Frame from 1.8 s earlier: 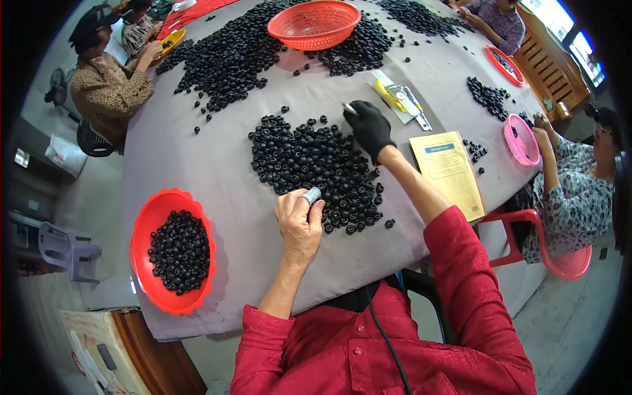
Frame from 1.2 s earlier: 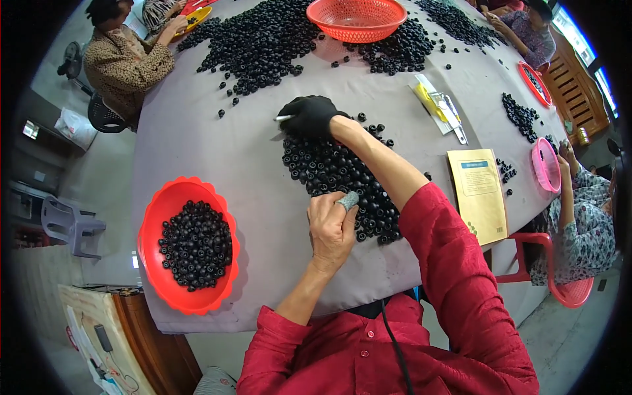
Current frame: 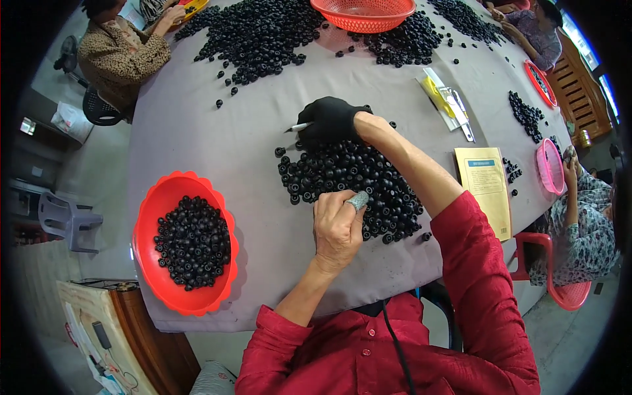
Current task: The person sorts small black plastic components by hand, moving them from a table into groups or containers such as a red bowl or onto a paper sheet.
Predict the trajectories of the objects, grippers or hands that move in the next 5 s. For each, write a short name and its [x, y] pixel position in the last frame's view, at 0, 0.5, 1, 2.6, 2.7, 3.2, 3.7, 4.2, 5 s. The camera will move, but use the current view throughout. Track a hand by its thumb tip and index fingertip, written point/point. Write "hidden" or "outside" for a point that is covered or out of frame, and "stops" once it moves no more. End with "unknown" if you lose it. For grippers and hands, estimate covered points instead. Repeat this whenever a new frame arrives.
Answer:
small trimming knife: [299, 127] [308, 110] [370, 105] [423, 187] [420, 178] [426, 213] [407, 224] [396, 229] [398, 217]
small heap of black plastic beads: [349, 179] [350, 177] [354, 166] [360, 163] stops
black plastic bead: hidden hidden hidden hidden hidden hidden hidden [366, 227] [372, 214]
left hand: [363, 208]/[361, 204] [362, 206]/[360, 203] [361, 203]/[360, 200] [360, 202]/[358, 199] [359, 203]/[356, 199] [350, 210]/[349, 204] [365, 232]/[359, 225] [365, 229]/[366, 227] [369, 216]/[373, 205]
right hand: [306, 135]/[306, 131] [310, 122]/[309, 112] [368, 112]/[369, 108] [414, 193]/[410, 194] [408, 185]/[404, 184] [416, 219]/[411, 216] [399, 232]/[394, 227] [384, 235]/[383, 227] [397, 230]/[391, 212]

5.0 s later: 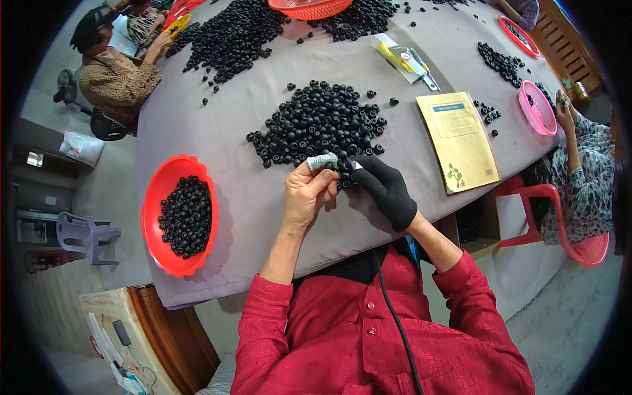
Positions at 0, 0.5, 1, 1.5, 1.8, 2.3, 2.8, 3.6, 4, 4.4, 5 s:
small trimming knife: [357, 165] [368, 169] [359, 176] [346, 182] [345, 181] [345, 180] [342, 180] [341, 179] [341, 184] [350, 167] [358, 162]
left hand: [331, 169]/[333, 159] [340, 181]/[341, 168] [341, 182]/[341, 168] [329, 176]/[332, 164] [331, 176]/[333, 163] [331, 175]/[335, 162] [332, 176]/[335, 166] [333, 179]/[337, 170] [327, 174]/[333, 164] [329, 173]/[336, 164] [212, 216]/[204, 205]
right hand: [356, 177]/[350, 163] [351, 188]/[348, 173] [346, 181]/[350, 179] [347, 189]/[339, 176] [346, 188]/[338, 174] [346, 188]/[337, 173] [345, 186]/[336, 172] [344, 185]/[335, 174] [344, 189]/[335, 182] [351, 181]/[345, 169] [358, 188]/[352, 167]

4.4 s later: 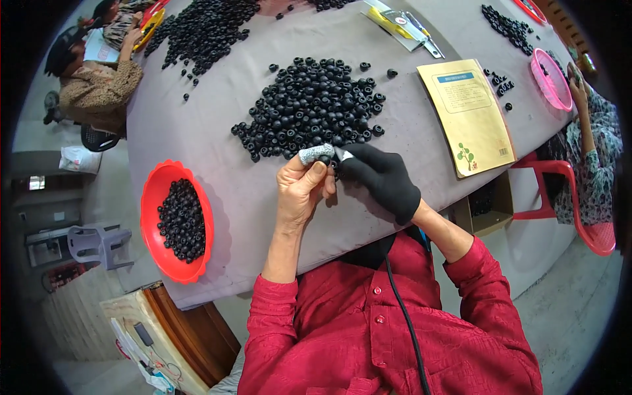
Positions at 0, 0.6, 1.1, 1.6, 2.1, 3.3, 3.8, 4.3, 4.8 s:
small trimming knife: [344, 155] [353, 146] [345, 150] [341, 156] [348, 156] [335, 170] stops
black plastic bead: hidden [298, 183] [298, 183] [293, 176] [334, 168] [322, 161] stops
left hand: [321, 163]/[328, 151] [202, 224]/[193, 214] [286, 190]/[280, 193] [299, 179]/[297, 180] [329, 168]/[334, 167] [319, 165]/[323, 151] [317, 164]/[323, 152] stops
right hand: [346, 171]/[338, 157] [356, 175]/[347, 153] [354, 179]/[340, 160] [344, 168]/[338, 158] [342, 169]/[341, 151] [338, 183]/[330, 160] stops

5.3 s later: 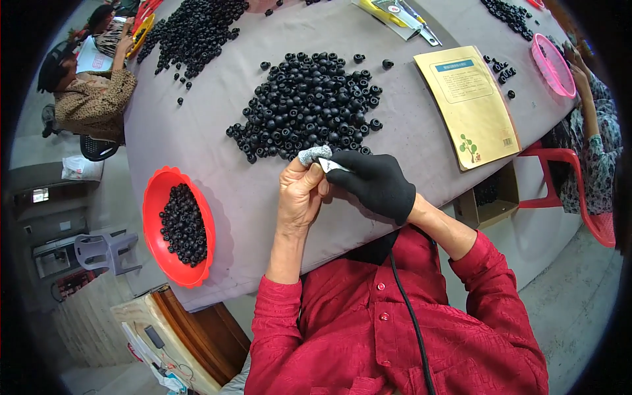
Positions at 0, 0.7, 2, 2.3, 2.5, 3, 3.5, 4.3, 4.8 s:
small trimming knife: [332, 166] [340, 162] [358, 126] [353, 132] [349, 142] [350, 147] [349, 147] [337, 167] [334, 166]
left hand: [317, 164]/[324, 151] [321, 165]/[325, 152] [338, 165]/[326, 156] [333, 163]/[327, 157] [329, 161]/[328, 154] [336, 162]/[337, 155] [334, 163]/[341, 158] [317, 159]/[320, 145] [320, 162]/[321, 147]
right hand: [334, 177]/[326, 159] [337, 174]/[335, 160] [355, 151]/[352, 135] [351, 161]/[349, 142] [348, 168]/[340, 152] [344, 158]/[343, 146] [344, 158]/[342, 149] [340, 176]/[328, 157] [338, 177]/[327, 157]

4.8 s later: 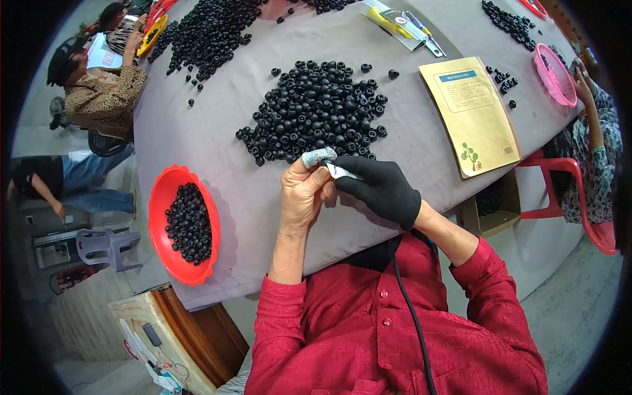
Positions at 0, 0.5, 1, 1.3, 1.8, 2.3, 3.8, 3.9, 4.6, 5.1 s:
small trimming knife: [340, 172] [338, 172] [338, 172] [339, 170] [338, 174] [345, 156] [348, 153] [348, 153] [356, 154] [353, 157]
black plastic bead: hidden hidden hidden hidden hidden hidden [317, 167] [318, 167] [338, 164] [327, 160]
left hand: [326, 167]/[328, 153] [326, 167]/[329, 155] [328, 169]/[331, 158] [326, 167]/[332, 155] [324, 169]/[329, 156] [315, 166]/[322, 154] [318, 173]/[312, 166] [320, 173]/[314, 165] [336, 167]/[345, 162] [323, 165]/[329, 155]
right hand: [343, 182]/[333, 162] [344, 182]/[333, 165] [342, 182]/[333, 165] [344, 181]/[336, 169] [344, 183]/[333, 166] [352, 177]/[341, 158] [360, 184]/[343, 166] [360, 184]/[343, 166] [347, 169]/[346, 152] [350, 176]/[344, 156]

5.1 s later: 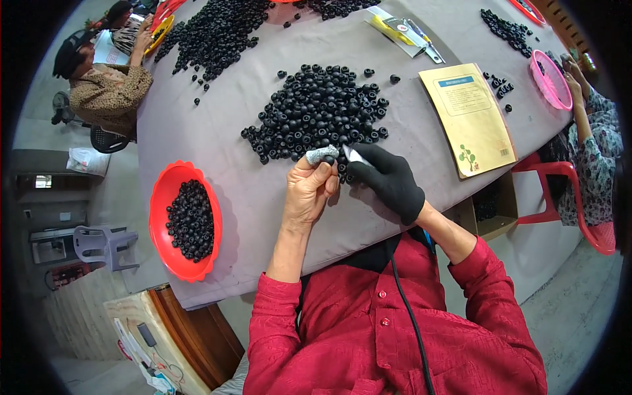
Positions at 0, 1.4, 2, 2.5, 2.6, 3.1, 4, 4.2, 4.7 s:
small trimming knife: [354, 156] [338, 169] [339, 171] [341, 172] [340, 173] [342, 167] [369, 137] [371, 134] [361, 142]
left hand: [325, 164]/[331, 155] [324, 165]/[331, 157] [325, 167]/[332, 158] [325, 165]/[333, 155] [324, 165]/[332, 155] [323, 168]/[333, 161] [224, 209]/[218, 198] [206, 216]/[198, 207] [346, 180]/[337, 171]
right hand: [352, 174]/[346, 156] [345, 184]/[335, 164] [345, 189]/[333, 166] [345, 184]/[336, 168] [345, 183]/[336, 168] [345, 175]/[342, 163] [359, 147]/[353, 140] [362, 140]/[354, 138] [351, 169]/[348, 149]

